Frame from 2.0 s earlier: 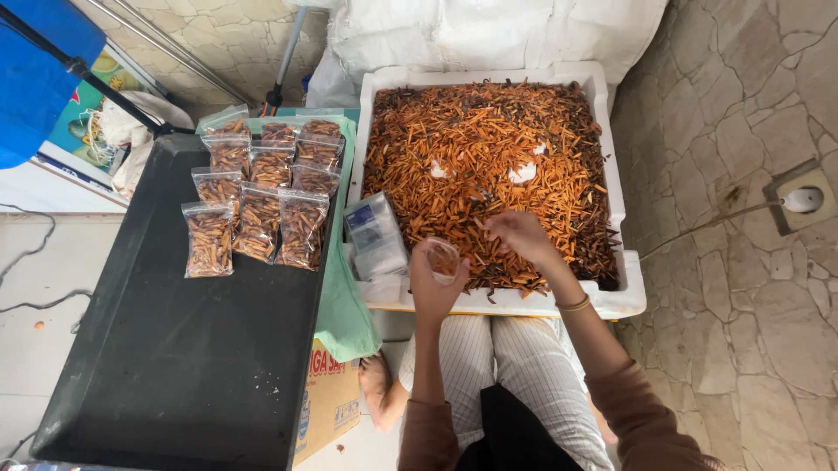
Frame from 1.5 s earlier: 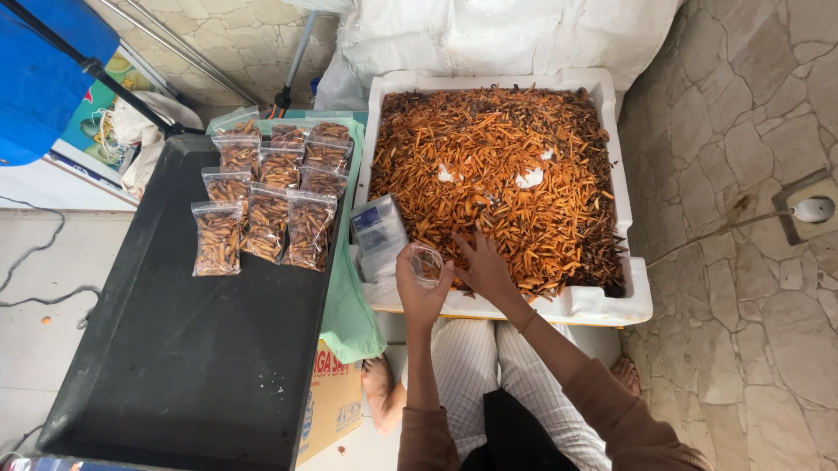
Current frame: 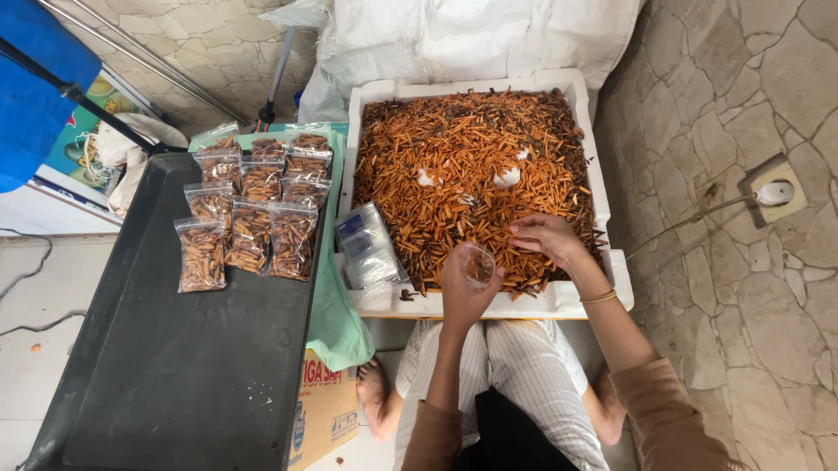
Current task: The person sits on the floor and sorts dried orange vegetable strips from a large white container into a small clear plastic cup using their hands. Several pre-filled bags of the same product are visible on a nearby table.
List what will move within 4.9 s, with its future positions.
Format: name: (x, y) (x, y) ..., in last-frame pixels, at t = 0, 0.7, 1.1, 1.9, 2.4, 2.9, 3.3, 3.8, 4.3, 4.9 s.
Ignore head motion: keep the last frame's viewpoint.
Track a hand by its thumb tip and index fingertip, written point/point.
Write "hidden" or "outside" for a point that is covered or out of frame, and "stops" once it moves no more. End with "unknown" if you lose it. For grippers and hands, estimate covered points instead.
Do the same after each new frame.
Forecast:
small open clear plastic container: (478, 267) (502, 260) (500, 262) (498, 261) (496, 260) (480, 269) (475, 268) (477, 268) (487, 268) (505, 257)
left hand: (502, 269)/(474, 245) (524, 265)/(499, 241) (523, 266)/(500, 243) (518, 263)/(498, 241) (519, 265)/(494, 241) (506, 270)/(478, 250) (500, 269)/(474, 250) (503, 270)/(476, 248) (511, 272)/(484, 248) (529, 261)/(504, 236)
right hand: (508, 230)/(509, 227) (511, 243)/(503, 234) (500, 251)/(493, 245) (499, 245)/(495, 236) (499, 232)/(493, 226) (518, 223)/(533, 216) (502, 257)/(502, 241) (511, 235)/(515, 230) (520, 221)/(522, 219) (510, 242)/(508, 238)

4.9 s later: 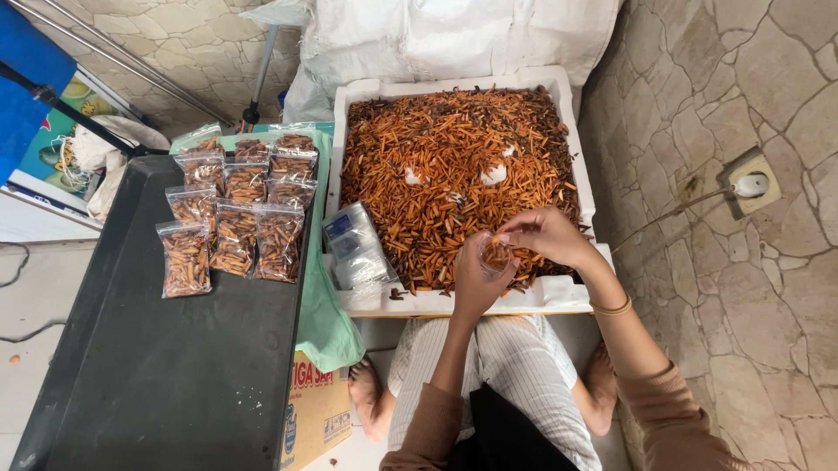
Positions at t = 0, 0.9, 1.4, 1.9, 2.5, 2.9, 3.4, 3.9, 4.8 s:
small open clear plastic container: (494, 256) (489, 257) (476, 258) (470, 261) (473, 264) (476, 263) (482, 261) (484, 261) (465, 264)
left hand: (518, 260)/(492, 236) (516, 258)/(489, 236) (500, 261)/(472, 240) (494, 261)/(467, 241) (496, 263)/(469, 244) (498, 265)/(470, 242) (508, 263)/(480, 240) (506, 264)/(482, 242) (490, 264)/(463, 243)
right hand: (498, 242)/(496, 237) (484, 229)/(483, 227) (485, 232)/(514, 201) (519, 226)/(516, 219) (516, 216)/(515, 218) (511, 214)/(511, 217) (514, 215)/(513, 221) (485, 239)/(488, 248) (489, 263)/(494, 244)

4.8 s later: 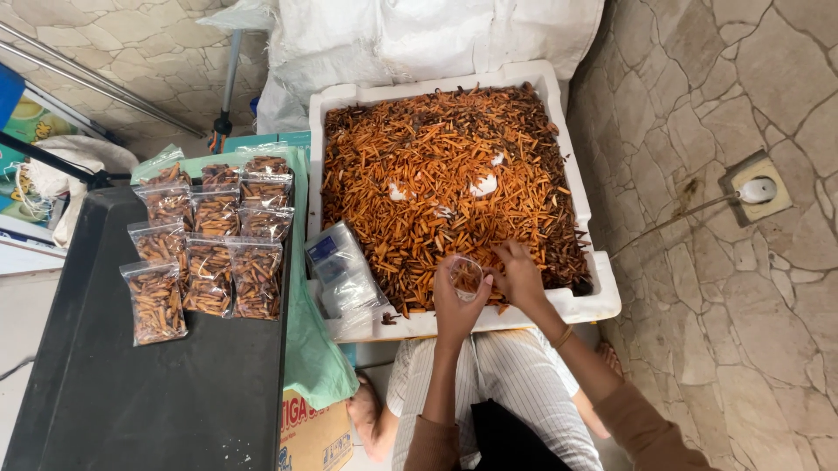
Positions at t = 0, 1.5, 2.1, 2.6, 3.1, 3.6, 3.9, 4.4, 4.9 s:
right hand: (488, 269)/(493, 248) (476, 265)/(485, 248) (476, 259)/(483, 243) (485, 245)/(488, 242) (497, 227)/(499, 230) (472, 241)/(472, 236) (465, 251)/(461, 246) (486, 233)/(483, 228) (491, 268)/(488, 259)

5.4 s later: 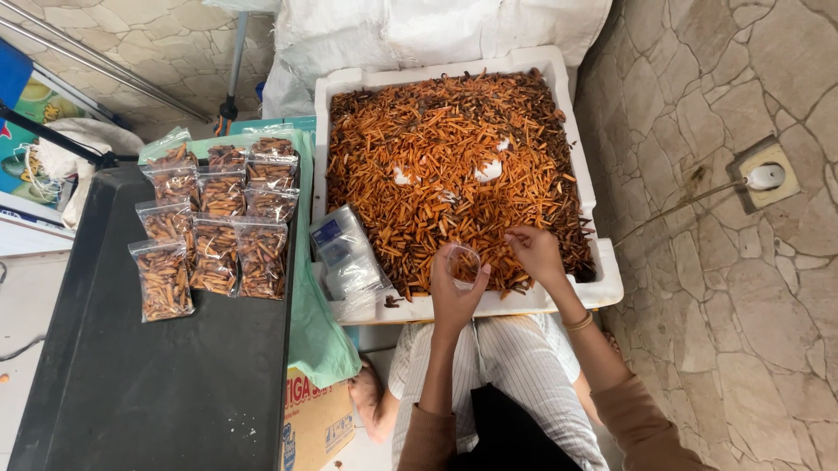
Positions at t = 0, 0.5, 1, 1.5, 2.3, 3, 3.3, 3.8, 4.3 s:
small open clear plastic container: (463, 266) (476, 268) (480, 271) (476, 270) (420, 262) (440, 262) (445, 264) (460, 264) (470, 267)
left hand: (488, 264)/(461, 244) (500, 269)/(473, 247) (504, 271)/(478, 249) (499, 271)/(476, 251) (444, 255)/(415, 242) (462, 259)/(435, 240) (470, 257)/(444, 239) (485, 263)/(459, 244) (494, 269)/(469, 248)
right hand: (509, 236)/(508, 232) (507, 235)/(503, 228) (480, 252)/(480, 242) (477, 254)/(476, 239) (486, 272)/(506, 247) (502, 254)/(505, 251) (503, 246)/(504, 242) (513, 234)/(510, 226) (484, 267)/(477, 231)

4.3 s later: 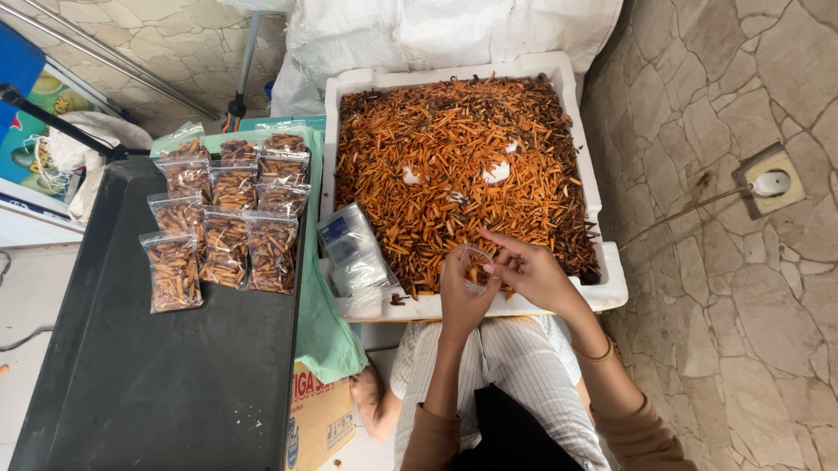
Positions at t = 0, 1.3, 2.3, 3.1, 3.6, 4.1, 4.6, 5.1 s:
small open clear plastic container: (475, 268) (445, 263) (463, 265) (439, 264) (448, 262) (451, 264) (462, 265) (470, 269)
left hand: (499, 271)/(475, 250) (469, 259)/(443, 242) (488, 265)/(461, 246) (463, 260)/(436, 243) (473, 259)/(444, 241) (476, 262)/(448, 244) (487, 266)/(460, 245) (494, 269)/(468, 247)
right hand: (489, 269)/(483, 233) (491, 242)/(492, 239) (478, 233)/(476, 239) (484, 269)/(496, 245) (500, 249)/(503, 247) (511, 234)/(505, 231) (493, 238)/(493, 231) (469, 258)/(466, 252)

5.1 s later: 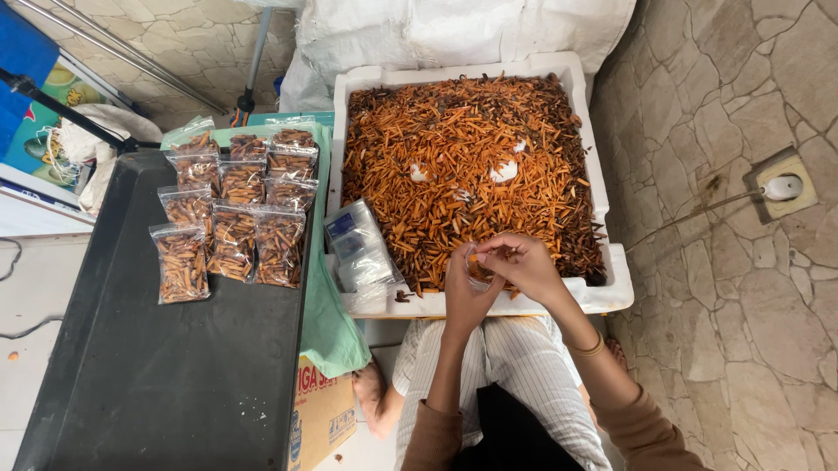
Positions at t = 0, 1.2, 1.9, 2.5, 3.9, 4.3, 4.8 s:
small open clear plastic container: (479, 270) (447, 264) (470, 266) (457, 266) stops
left hand: (503, 270)/(478, 248) (472, 261)/(445, 244) (493, 268)/(468, 247) (483, 262)/(459, 245) stops
right hand: (479, 259)/(475, 252) (500, 239)/(502, 242) (476, 244)/(478, 243) (494, 239)/(500, 229) (517, 245)/(517, 241) (499, 267)/(501, 240) (513, 246)/(512, 242)

